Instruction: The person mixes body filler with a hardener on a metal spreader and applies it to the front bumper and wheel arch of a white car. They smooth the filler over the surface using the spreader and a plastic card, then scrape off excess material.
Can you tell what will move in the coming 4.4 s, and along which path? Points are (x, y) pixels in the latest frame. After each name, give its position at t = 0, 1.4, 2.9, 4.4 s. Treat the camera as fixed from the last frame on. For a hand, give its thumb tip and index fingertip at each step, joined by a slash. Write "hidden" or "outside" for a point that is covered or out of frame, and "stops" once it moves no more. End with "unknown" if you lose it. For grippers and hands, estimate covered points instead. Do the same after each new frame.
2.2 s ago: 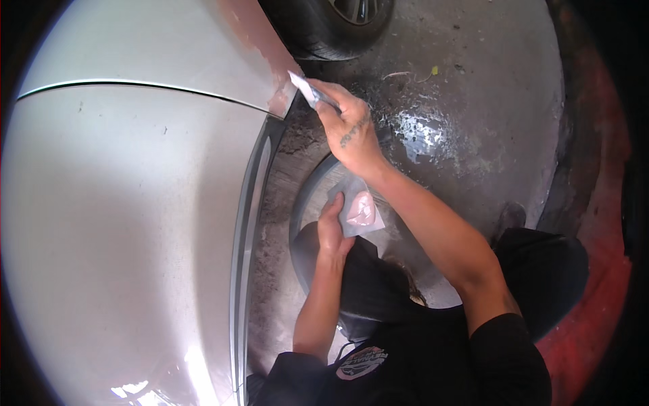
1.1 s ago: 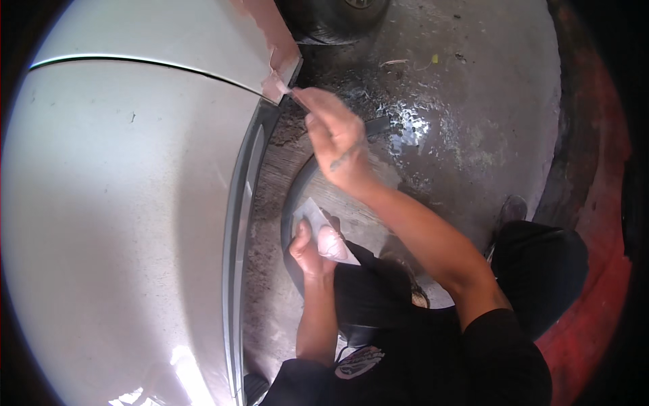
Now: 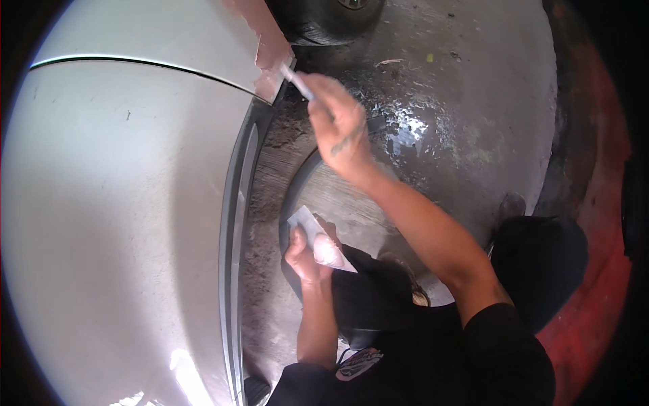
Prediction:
metal spreader with filler-smeared edge: (299, 84) (297, 100) (302, 84) (287, 64)
left hand: (294, 231)/(312, 225) (285, 228)/(307, 225) (286, 220)/(306, 213) (284, 217)/(304, 214)
right hand: (313, 106)/(297, 74) (307, 111)/(296, 87) (310, 74)/(311, 84) (280, 58)/(280, 60)

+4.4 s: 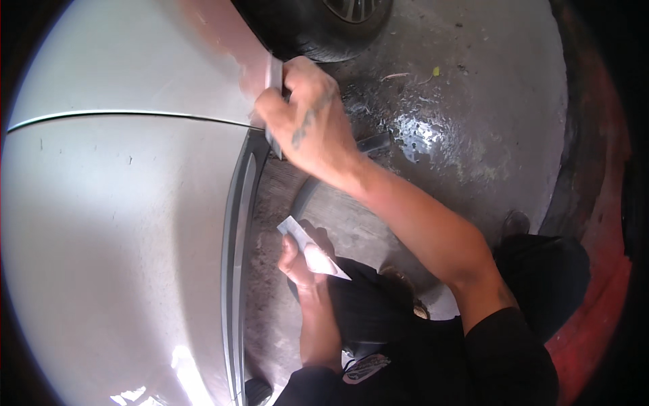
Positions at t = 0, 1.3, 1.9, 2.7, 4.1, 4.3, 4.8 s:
metal spreader with blob of pink filler: (312, 250) (389, 55) (458, 87) (468, 52) outside (335, 16) outside
metal spreader with filler-smeared edge: (274, 99) (454, 54) (567, 56) (534, 76) (476, 21) outside outside
left hand: (282, 236)/(300, 234) (339, 48)/(374, 46) (422, 69)/(433, 54) (420, 25)/(448, 45) outside (289, 2)/(310, 4) outside
right hand: (265, 96)/(268, 94) (484, 100)/(456, 84) (580, 96)/(583, 72) (553, 117)/(532, 93) (504, 38)/(473, 13) outside outside

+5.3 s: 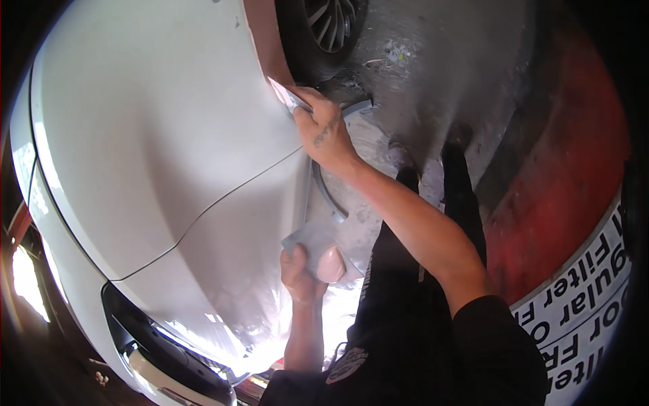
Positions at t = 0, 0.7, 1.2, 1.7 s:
metal spreader with filler-smeared edge: (290, 98) (313, 79) (286, 91) (297, 72)
left hand: (291, 244)/(307, 227) (294, 229)/(310, 215) (286, 230)/(305, 219) (289, 233)/(309, 225)
right hand: (304, 101)/(293, 81) (315, 91)/(307, 72) (298, 107)/(290, 80) (297, 89)/(293, 62)

